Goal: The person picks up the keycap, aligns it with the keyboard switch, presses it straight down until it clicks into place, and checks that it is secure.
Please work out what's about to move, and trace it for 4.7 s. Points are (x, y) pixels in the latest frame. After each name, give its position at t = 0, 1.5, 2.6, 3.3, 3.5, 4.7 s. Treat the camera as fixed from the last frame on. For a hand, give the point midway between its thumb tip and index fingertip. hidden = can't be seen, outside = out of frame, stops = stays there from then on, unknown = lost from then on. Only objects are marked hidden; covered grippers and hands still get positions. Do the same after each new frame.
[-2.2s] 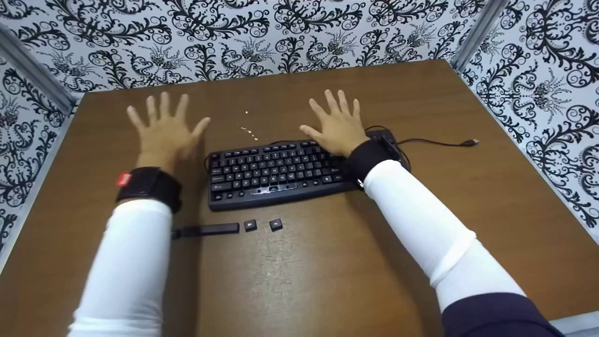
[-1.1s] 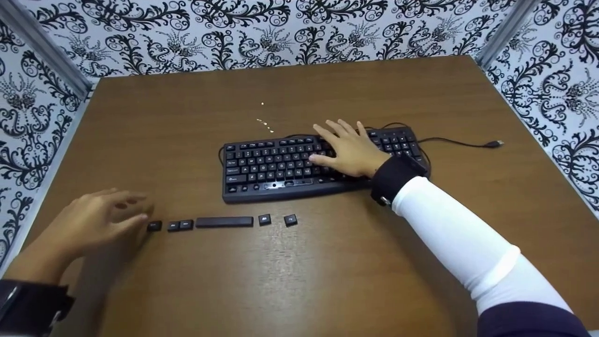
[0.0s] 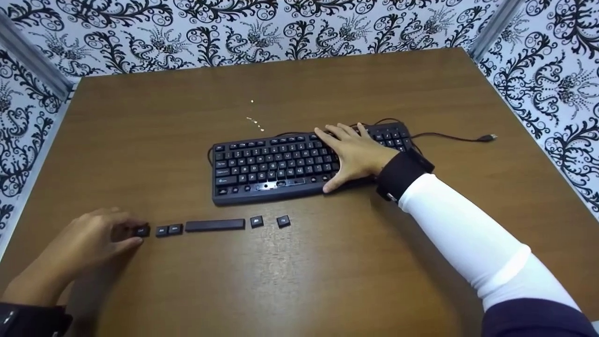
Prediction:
small black keycap: (141, 230) (186, 195) (221, 189) (220, 190) (221, 190) hidden
left hand: (145, 236) (187, 200) (222, 193) (222, 194) (223, 194) (210, 198)

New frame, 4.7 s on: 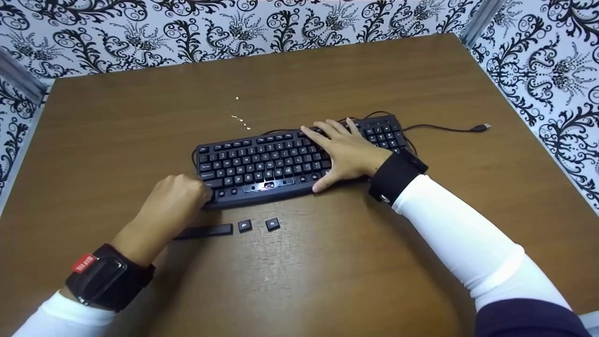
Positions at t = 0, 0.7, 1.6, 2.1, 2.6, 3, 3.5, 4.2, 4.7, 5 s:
small black keycap: (146, 241) (146, 241) (146, 241) (146, 241) (146, 240) (144, 239) (158, 207) (208, 190) (220, 191) (222, 192)
left hand: (194, 204) (192, 204) (156, 209) (152, 244) (145, 249) (142, 247) (158, 213) (209, 193) (223, 195) (224, 195)

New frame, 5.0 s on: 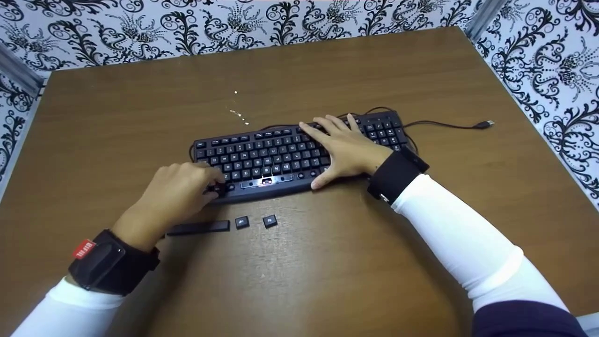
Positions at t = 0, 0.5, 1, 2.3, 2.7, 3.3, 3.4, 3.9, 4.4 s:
left hand: (221, 191) (220, 190) (220, 191) (219, 191) (210, 195) (196, 190) (188, 194) (165, 224) (160, 238)

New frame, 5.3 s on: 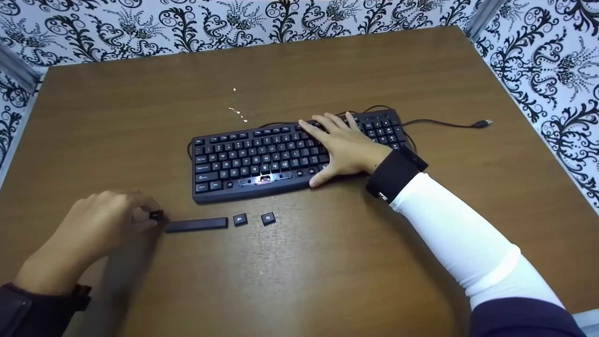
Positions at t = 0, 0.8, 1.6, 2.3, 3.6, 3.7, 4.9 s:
small black keycap: (156, 215) (203, 184) (229, 181) (230, 182) (232, 183) (232, 184) hidden
left hand: (159, 220) (210, 188) (231, 185) (233, 187) (230, 188) stops

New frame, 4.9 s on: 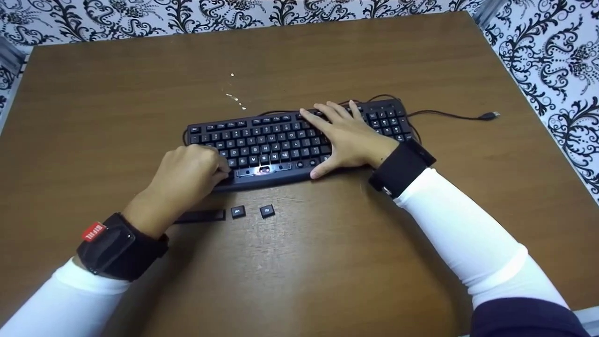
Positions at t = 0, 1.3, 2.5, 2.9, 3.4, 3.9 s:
left hand: (224, 180) (225, 176) (213, 184) (208, 209) (201, 219) (198, 213)

